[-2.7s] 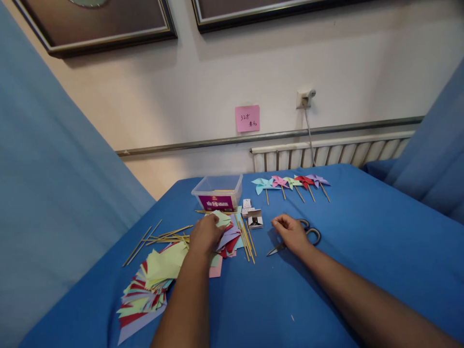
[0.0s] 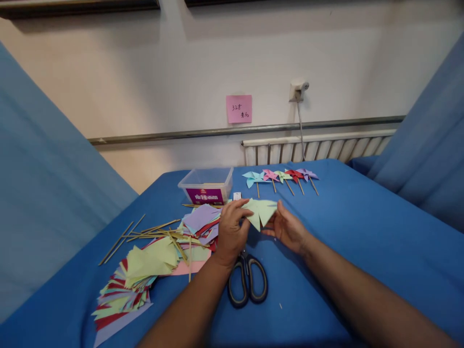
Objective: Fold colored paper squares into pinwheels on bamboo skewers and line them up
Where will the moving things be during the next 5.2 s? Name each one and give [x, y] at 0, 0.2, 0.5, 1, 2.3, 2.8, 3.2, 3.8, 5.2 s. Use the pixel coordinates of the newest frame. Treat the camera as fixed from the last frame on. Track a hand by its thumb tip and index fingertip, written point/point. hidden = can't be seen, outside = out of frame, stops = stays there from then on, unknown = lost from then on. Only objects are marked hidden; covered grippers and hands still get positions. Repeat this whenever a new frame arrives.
light green pinwheel paper: [260, 212] [265, 209] [265, 209] [260, 212] [251, 214] [251, 214] [251, 214] [251, 214] [264, 219]
left hand: [246, 216]/[252, 215] [252, 217]/[259, 210] [250, 209]/[253, 206] [255, 213]/[251, 218] [254, 215]/[253, 208] [257, 217]/[255, 210] [259, 218]/[254, 208] [260, 219]/[256, 210] [261, 222]/[258, 221]
right hand: [274, 202]/[258, 212] [272, 206]/[266, 204] [270, 206]/[268, 204] [270, 208]/[271, 213] [261, 221]/[262, 226] [263, 219]/[264, 225] [263, 219]/[264, 226] [263, 220]/[264, 226] [264, 217]/[268, 210]

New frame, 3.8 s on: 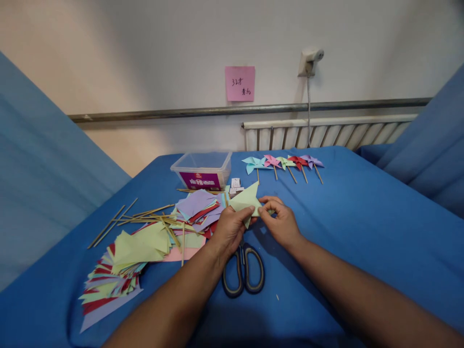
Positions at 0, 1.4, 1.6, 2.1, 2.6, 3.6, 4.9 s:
light green pinwheel paper: [247, 202] [261, 207] [259, 209] [256, 209] [247, 201] [250, 205] [264, 227]
left hand: [257, 208]/[254, 198] [258, 211]/[255, 210] [258, 211]/[253, 212] [257, 211]/[250, 211] [247, 204]/[243, 204] [255, 209]/[247, 211] [260, 230]/[253, 230]
right hand: [260, 209]/[261, 215] [262, 205]/[267, 199] [260, 207]/[266, 200] [263, 206]/[266, 197] [262, 222]/[253, 209] [260, 211]/[263, 216] [265, 215]/[262, 201]

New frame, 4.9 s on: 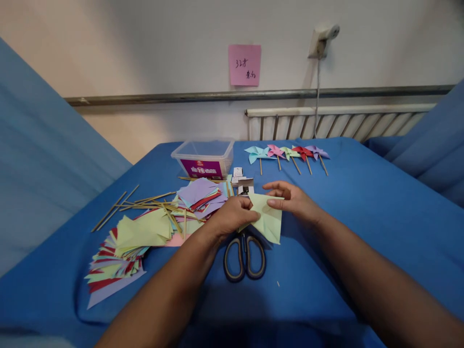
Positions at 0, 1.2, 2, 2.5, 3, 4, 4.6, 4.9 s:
light green pinwheel paper: [265, 216] [258, 201] [252, 195] [252, 194] [254, 198] [262, 210] [263, 195] [261, 196]
left hand: [262, 218]/[254, 218] [257, 200]/[255, 200] [251, 195]/[252, 189] [254, 195]/[254, 191] [261, 200]/[257, 203] [261, 212]/[259, 213] [263, 200]/[261, 196] [263, 200]/[260, 196]
right hand: [267, 204]/[264, 190] [261, 198]/[265, 189] [262, 207]/[257, 202] [259, 206]/[258, 207] [262, 199]/[266, 205] [264, 203]/[264, 192] [264, 193]/[271, 187] [263, 195]/[269, 189]

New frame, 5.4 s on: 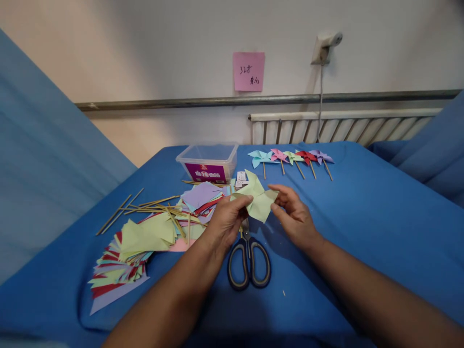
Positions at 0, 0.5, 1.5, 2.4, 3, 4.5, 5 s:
light green pinwheel paper: [256, 197] [256, 196] [262, 203] [264, 201] [265, 202] [235, 182] [233, 182]
left hand: [256, 197]/[256, 193] [255, 199]/[255, 194] [267, 207]/[264, 204] [266, 206]/[263, 201] [267, 208]/[263, 205] [235, 186]/[231, 186] [233, 186]/[230, 186]
right hand: [272, 206]/[270, 187] [268, 212]/[263, 208] [268, 211]/[272, 214] [269, 203]/[272, 189] [265, 208]/[269, 197] [265, 197]/[261, 196] [244, 200]/[248, 199]

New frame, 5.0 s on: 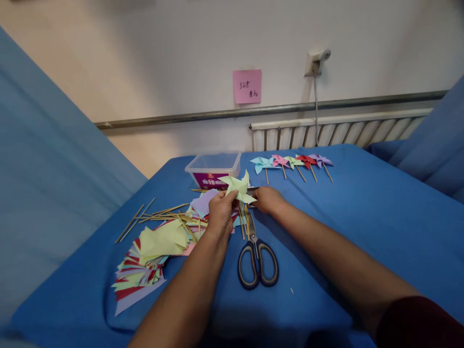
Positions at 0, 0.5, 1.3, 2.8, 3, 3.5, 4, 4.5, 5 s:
light green pinwheel paper: [239, 188] [240, 188] [241, 189] [245, 190] [247, 191] [248, 192] stops
left hand: [240, 192]/[237, 191] [241, 191]/[238, 192] [241, 192]/[238, 191] [247, 192]/[244, 193] [249, 193]/[245, 194] [251, 195]/[249, 194] stops
right hand: [250, 204]/[253, 204] [251, 205]/[252, 204] [250, 205]/[249, 202] [269, 215]/[266, 216] [269, 212]/[268, 214] [269, 211]/[269, 213] [273, 211]/[272, 214] [271, 208]/[269, 208] [271, 210]/[271, 213]

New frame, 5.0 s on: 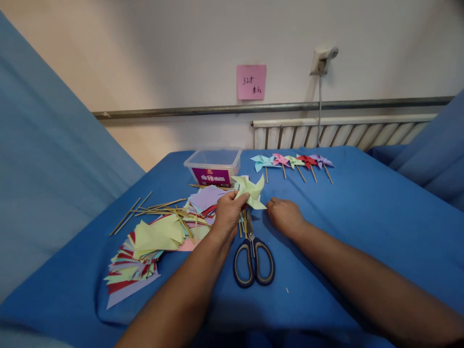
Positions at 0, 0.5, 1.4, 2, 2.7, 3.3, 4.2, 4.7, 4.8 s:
right hand: [269, 209]/[270, 212] [269, 209]/[269, 211] [258, 216]/[257, 221] [268, 212]/[267, 214] [274, 206]/[270, 207] [275, 207]/[271, 208] [274, 206]/[273, 209] [271, 213]/[268, 213] [272, 213]/[269, 212]

